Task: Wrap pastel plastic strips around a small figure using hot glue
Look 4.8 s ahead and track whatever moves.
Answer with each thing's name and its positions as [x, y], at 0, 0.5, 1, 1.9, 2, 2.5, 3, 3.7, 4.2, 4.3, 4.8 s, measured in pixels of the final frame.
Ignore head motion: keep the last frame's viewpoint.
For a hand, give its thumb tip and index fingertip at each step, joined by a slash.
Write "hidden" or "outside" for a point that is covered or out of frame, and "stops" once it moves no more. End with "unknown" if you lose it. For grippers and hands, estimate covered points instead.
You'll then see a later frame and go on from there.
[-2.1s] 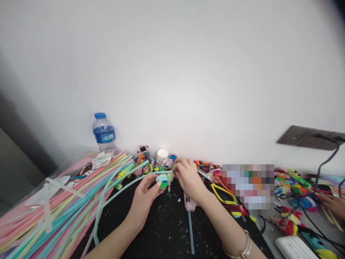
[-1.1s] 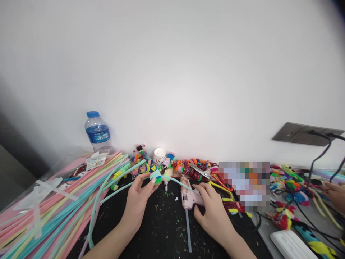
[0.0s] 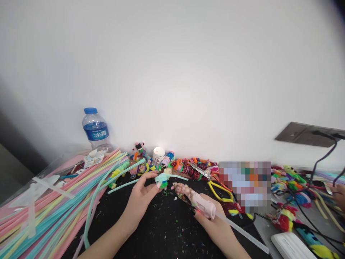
small mint and green figure: [162, 181] [167, 186] stops
left hand: [160, 183]/[158, 177] [166, 191]/[163, 184] [167, 191]/[164, 185] [167, 190]/[163, 184] stops
right hand: [196, 209]/[193, 208] [194, 212]/[196, 217] [194, 210]/[194, 213] [194, 208]/[192, 207] [194, 208]/[192, 207] [194, 208]/[192, 204] [194, 207]/[192, 206] [194, 209]/[189, 202] [195, 206]/[191, 207] stops

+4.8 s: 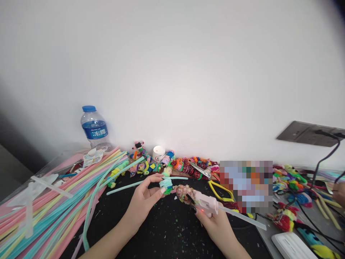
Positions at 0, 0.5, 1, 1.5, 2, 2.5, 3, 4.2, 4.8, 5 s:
long mint green strip: [147, 181] [147, 182] [147, 182] [147, 181] [147, 181] [147, 181] [147, 181] [170, 190] [186, 187] [189, 184]
pink hot glue gun: [201, 200] [200, 202] [199, 201] [199, 200] [200, 202] [200, 201] [199, 200] [182, 215] [183, 217] [183, 217]
right hand: [196, 206]/[192, 207] [194, 209]/[193, 213] [194, 207]/[191, 207] [195, 207]/[191, 207] [195, 209]/[193, 208] [194, 209]/[192, 206] [194, 206]/[191, 204] [191, 208]/[190, 209] [212, 196]/[207, 185] [225, 196]/[214, 184]

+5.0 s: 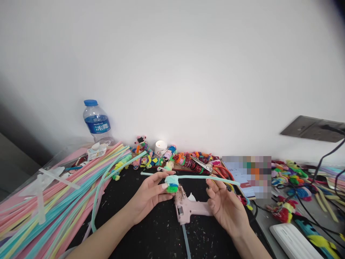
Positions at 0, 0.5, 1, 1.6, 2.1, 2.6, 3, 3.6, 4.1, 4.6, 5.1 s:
small mint and green figure: [172, 184] [172, 184] [176, 192] [177, 196] [175, 188] [176, 191] [177, 192] stops
long mint green strip: [191, 177] [201, 185] [199, 196] [243, 215] [241, 219] [233, 218] [231, 220] [228, 222] [227, 222] [226, 223] [224, 225]
left hand: [167, 184]/[170, 175] [168, 184]/[170, 178] [173, 192]/[175, 185] [174, 195]/[177, 187] [173, 189]/[171, 184] [175, 194]/[177, 185] [176, 196]/[178, 187] [176, 197]/[178, 188] [176, 199]/[179, 189] stops
right hand: [226, 189]/[215, 178] [214, 183]/[208, 184] [201, 192]/[202, 202] [193, 201]/[194, 198] [202, 193]/[199, 191] [195, 198]/[193, 197] [194, 199]/[192, 199] [193, 201]/[190, 200] [193, 202]/[189, 202] stops

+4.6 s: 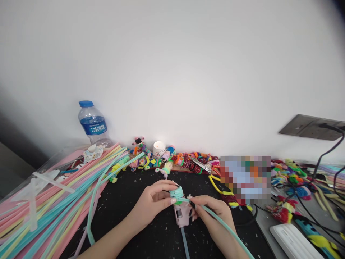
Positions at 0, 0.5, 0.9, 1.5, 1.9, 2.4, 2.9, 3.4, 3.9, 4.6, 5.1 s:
small mint and green figure: [177, 196] [177, 196] [177, 196] [176, 197] [177, 199] [177, 200] [178, 202] stops
long mint green strip: [225, 226] [224, 227] [224, 227] [227, 224] [224, 226] [224, 227] [223, 227] [221, 230] [220, 230] [233, 225] [241, 225]
left hand: [175, 200]/[178, 191] [176, 202]/[178, 192] [175, 202]/[178, 192] [175, 202]/[176, 194] [175, 202]/[176, 192] [175, 203]/[176, 194] [176, 204]/[176, 194] [178, 206]/[178, 197] stops
right hand: [194, 204]/[188, 203] [193, 205]/[187, 206] [193, 205]/[187, 206] [192, 205]/[189, 203] [196, 203]/[195, 214] [195, 203]/[195, 215] [193, 205]/[196, 217] [192, 206]/[195, 218] [191, 205]/[191, 215] [189, 205]/[193, 219] [189, 205]/[192, 219]

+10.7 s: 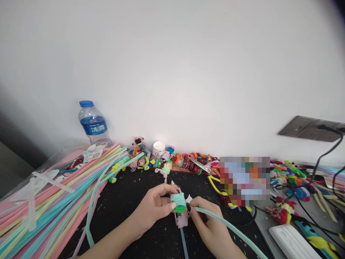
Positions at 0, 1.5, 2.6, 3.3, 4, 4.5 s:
small mint and green figure: [178, 202] [180, 202] [156, 170] [149, 166] [166, 180] [169, 183]
long mint green strip: [229, 225] [206, 232] [188, 220] [191, 183] [169, 226] [174, 226]
pink hot glue gun: [183, 214] [183, 214] [188, 198] [233, 184] [208, 195] [201, 198]
left hand: [177, 206]/[178, 195] [176, 217]/[183, 198] [155, 176]/[152, 170] [150, 171]/[143, 166] [165, 186]/[163, 180] [164, 190]/[168, 185]
right hand: [190, 205]/[190, 218] [193, 208]/[188, 205] [198, 208]/[190, 193] [219, 184]/[217, 192] [198, 202]/[198, 193] [195, 206]/[192, 201]

